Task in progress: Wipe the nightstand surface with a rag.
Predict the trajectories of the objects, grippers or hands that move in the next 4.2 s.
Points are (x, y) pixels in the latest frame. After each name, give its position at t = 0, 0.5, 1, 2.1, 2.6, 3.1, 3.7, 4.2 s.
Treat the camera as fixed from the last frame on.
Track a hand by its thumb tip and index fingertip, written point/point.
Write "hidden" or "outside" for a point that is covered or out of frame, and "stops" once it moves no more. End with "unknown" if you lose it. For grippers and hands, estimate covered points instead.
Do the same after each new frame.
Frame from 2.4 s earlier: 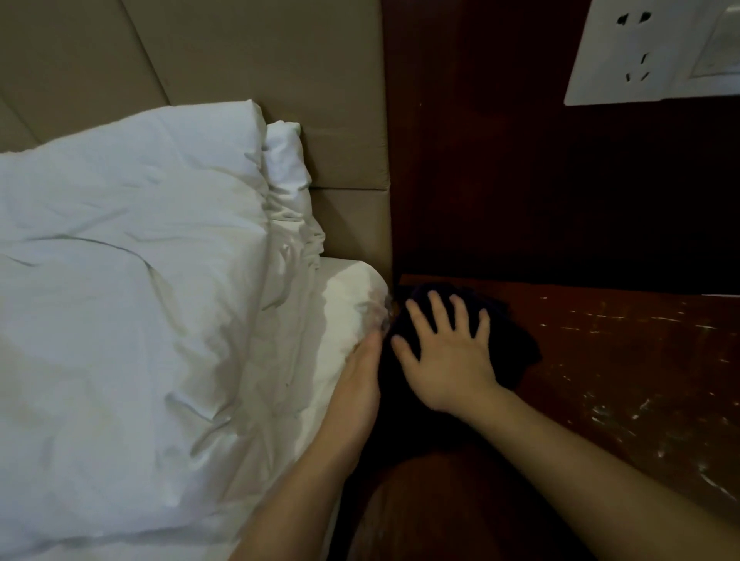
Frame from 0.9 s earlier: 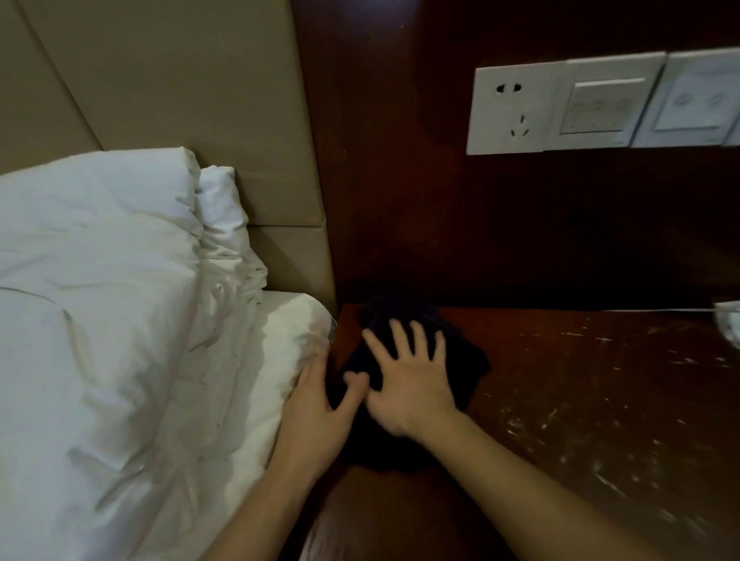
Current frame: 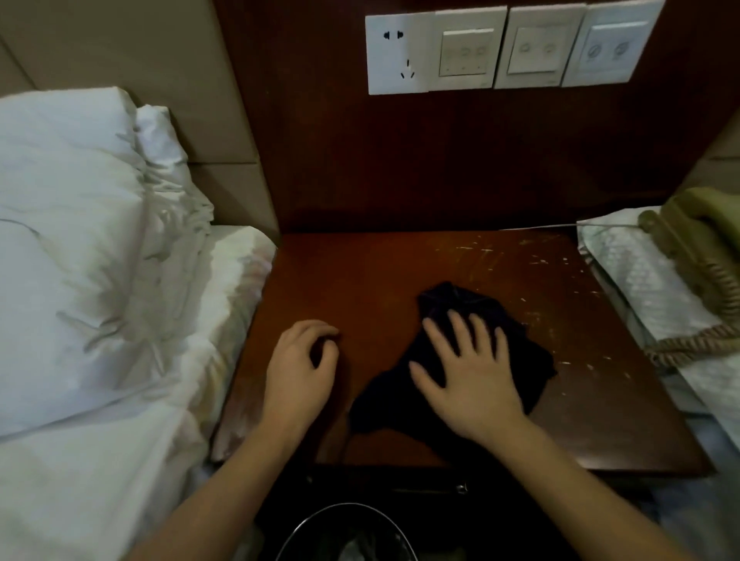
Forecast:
dark navy rag: (457, 370) (552, 406) (514, 385) (621, 432) (623, 416) (578, 362) (512, 312) (550, 338)
left hand: (330, 337)/(339, 332) (335, 343)/(341, 340) (439, 371)/(442, 349) (431, 373)/(438, 368) (432, 376)/(438, 366) (437, 307)/(436, 288) (442, 300)/(436, 277) (447, 296)/(438, 271)
right hand: (413, 362)/(426, 314) (497, 395)/(502, 341) (460, 373)/(469, 326) (583, 403)/(589, 350) (578, 396)/(579, 343) (558, 326)/(561, 289) (492, 281)/(500, 252) (497, 335)/(503, 300)

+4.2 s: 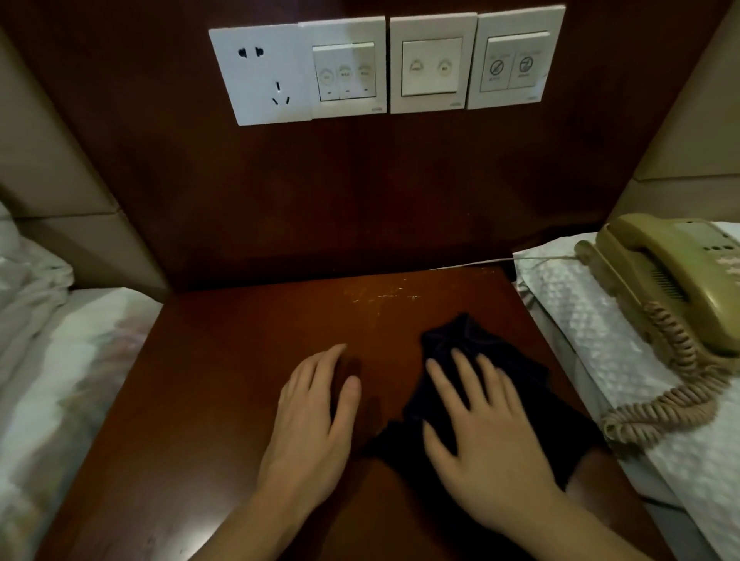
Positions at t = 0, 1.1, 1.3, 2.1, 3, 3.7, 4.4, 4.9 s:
dark navy rag: (486, 416) (354, 323) (372, 330) (465, 315) (557, 538) outside (138, 498) (138, 480)
left hand: (351, 376)/(346, 337) (323, 344)/(313, 311) (322, 347)/(314, 314) (335, 355)/(325, 326) (331, 430)/(332, 390) outside/(249, 521) outside (39, 543)/(38, 495)
right hand: (420, 420)/(430, 364) (308, 300)/(312, 272) (353, 293)/(351, 268) (455, 277)/(470, 258) (489, 536)/(489, 433) outside (58, 512)/(77, 439) (41, 549)/(58, 457)

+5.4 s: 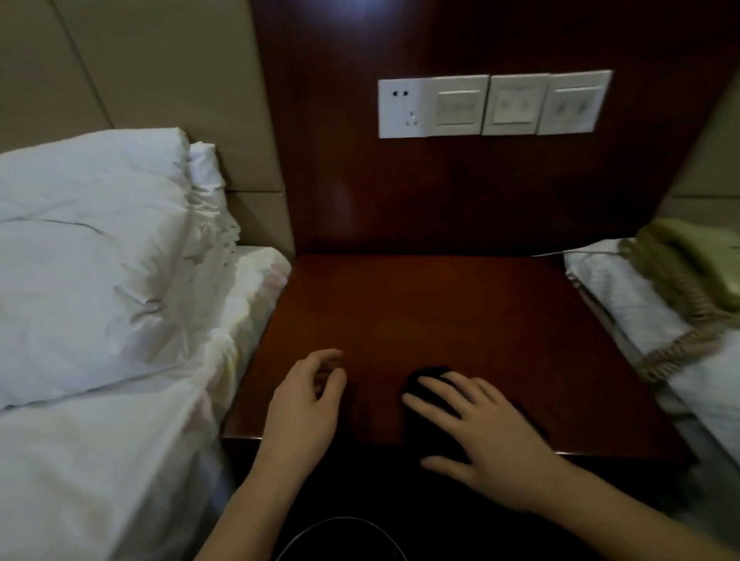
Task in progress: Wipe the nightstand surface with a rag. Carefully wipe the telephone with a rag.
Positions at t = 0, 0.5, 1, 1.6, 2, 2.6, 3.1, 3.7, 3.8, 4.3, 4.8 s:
dark navy rag: (457, 416) (639, 410) outside outside outside (605, 396) (469, 419) (450, 407) (451, 405) (455, 397) (473, 397)
beige telephone base with keypad: (694, 272) (694, 272) (694, 272) (730, 275) (708, 268) (515, 291) (356, 358) (361, 372) stops
beige telephone handset: (700, 257) (700, 257) (700, 257) (706, 258) (689, 248) (489, 276) (312, 355) (322, 364) (322, 371) (320, 370) (315, 353)
left hand: (340, 365)/(345, 346) (486, 363)/(494, 347) (707, 269)/(660, 262) outside/(667, 268) outside/(659, 254) (535, 299)/(469, 269) (336, 370)/(317, 360) (339, 373)/(321, 371) (343, 372)/(321, 379) (363, 386)/(309, 336) (346, 387)/(316, 332)
right hand: (418, 454)/(403, 385) (640, 364)/(625, 356) outside outside outside (592, 351)/(584, 361) (453, 389)/(454, 408) (431, 388)/(414, 376) (433, 388)/(416, 375) (433, 375)/(430, 359) (461, 366)/(448, 363)

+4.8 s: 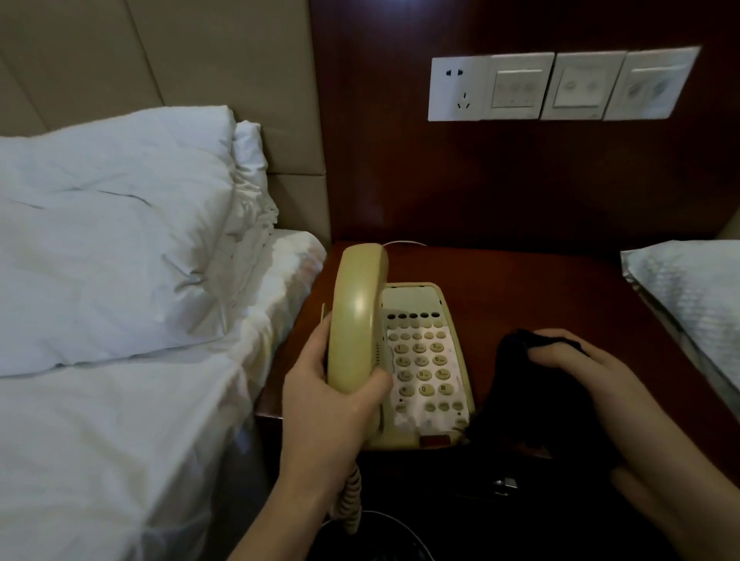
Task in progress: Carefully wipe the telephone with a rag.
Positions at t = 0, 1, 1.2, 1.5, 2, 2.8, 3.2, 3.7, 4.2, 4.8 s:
dark navy rag: (534, 393) (386, 397) (423, 319) (395, 387) (391, 381) (387, 395) (390, 416) (426, 360) (433, 379) (460, 335)
beige telephone handset: (356, 335) (361, 350) (382, 380) (385, 360) (378, 359) (353, 350) (357, 356) (381, 356) (396, 388) (406, 405)
left hand: (387, 373)/(359, 313) (335, 334)/(405, 330) (372, 348)/(405, 322) (361, 347)/(380, 340) (353, 329)/(385, 330) (346, 313)/(375, 318) (361, 321)/(395, 319) (376, 342)/(406, 328) (392, 348)/(426, 349) (403, 349)/(438, 429)
right hand: (522, 358)/(505, 355) (357, 431)/(338, 387) (406, 307)/(397, 272) (365, 436)/(347, 384) (358, 452)/(339, 382) (356, 442)/(351, 364) (350, 476)/(348, 376) (391, 350)/(407, 304) (408, 350)/(407, 342) (444, 287)/(434, 281)

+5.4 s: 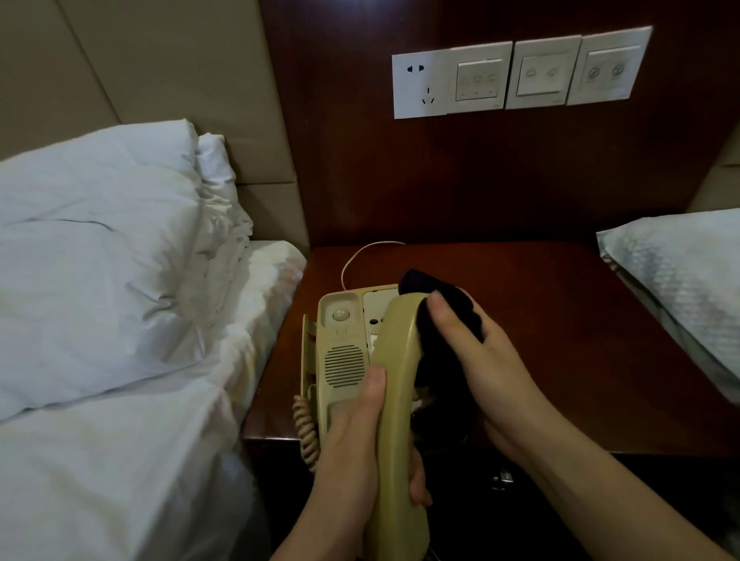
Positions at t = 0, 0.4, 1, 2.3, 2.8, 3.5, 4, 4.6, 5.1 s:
dark navy rag: (445, 347) (455, 345) (466, 356) (411, 379) (417, 375) (457, 373) (394, 405) (380, 359) (374, 428)
beige telephone handset: (397, 426) (378, 426) (389, 432) (372, 403) (388, 405) (371, 373) (355, 376) (361, 370) (361, 378)
left hand: (389, 362)/(432, 440) (386, 373)/(403, 429) (404, 386)/(413, 425) (373, 330)/(410, 393) (380, 330)/(417, 411) (384, 322)/(393, 323) (391, 350)/(374, 336) (345, 340)/(384, 327) (342, 338)/(379, 332)
right hand: (431, 299)/(408, 287) (425, 347)/(404, 298) (437, 304)/(410, 341) (361, 341)/(364, 347) (391, 307)/(376, 325) (455, 325)/(422, 346) (378, 355)/(348, 360) (366, 330)/(360, 310) (337, 414)/(331, 399)

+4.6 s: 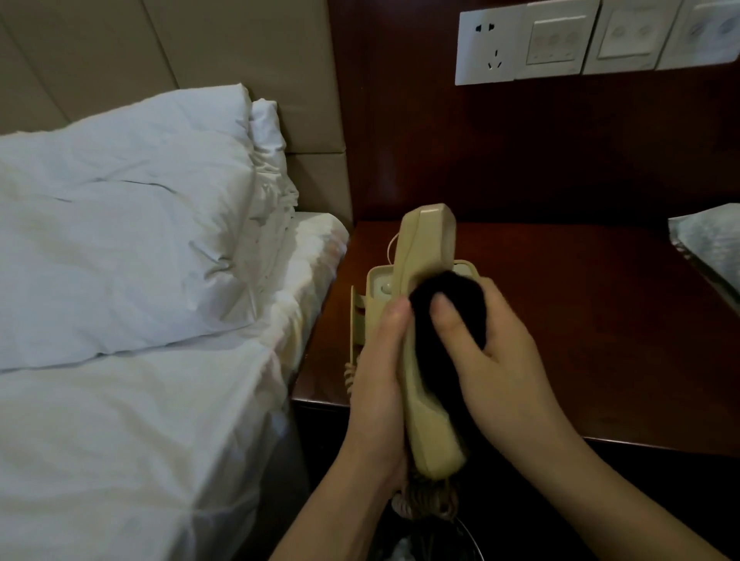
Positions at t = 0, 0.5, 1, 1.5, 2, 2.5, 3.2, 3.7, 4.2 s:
dark navy rag: (449, 330) (440, 398) (443, 380) (450, 418) (453, 403) (444, 383) (424, 426) (411, 389) (498, 348)
beige telephone handset: (421, 341) (419, 350) (390, 327) (371, 330) (381, 327) (375, 318) (308, 344) (344, 330) (319, 321)
left hand: (409, 309)/(445, 301) (404, 307)/(438, 306) (391, 284)/(390, 265) (360, 288)/(374, 287) (370, 282)/(389, 300) (409, 299)/(384, 307) (316, 319)/(304, 323) (353, 302)/(348, 287) (338, 268)/(323, 247)
right hand: (436, 299)/(428, 280) (403, 381)/(395, 367) (414, 369)/(418, 351) (410, 414)/(419, 403) (429, 380)/(416, 380) (421, 362)/(405, 361) (408, 391)/(394, 382) (387, 359)/(384, 363) (477, 315)/(469, 318)

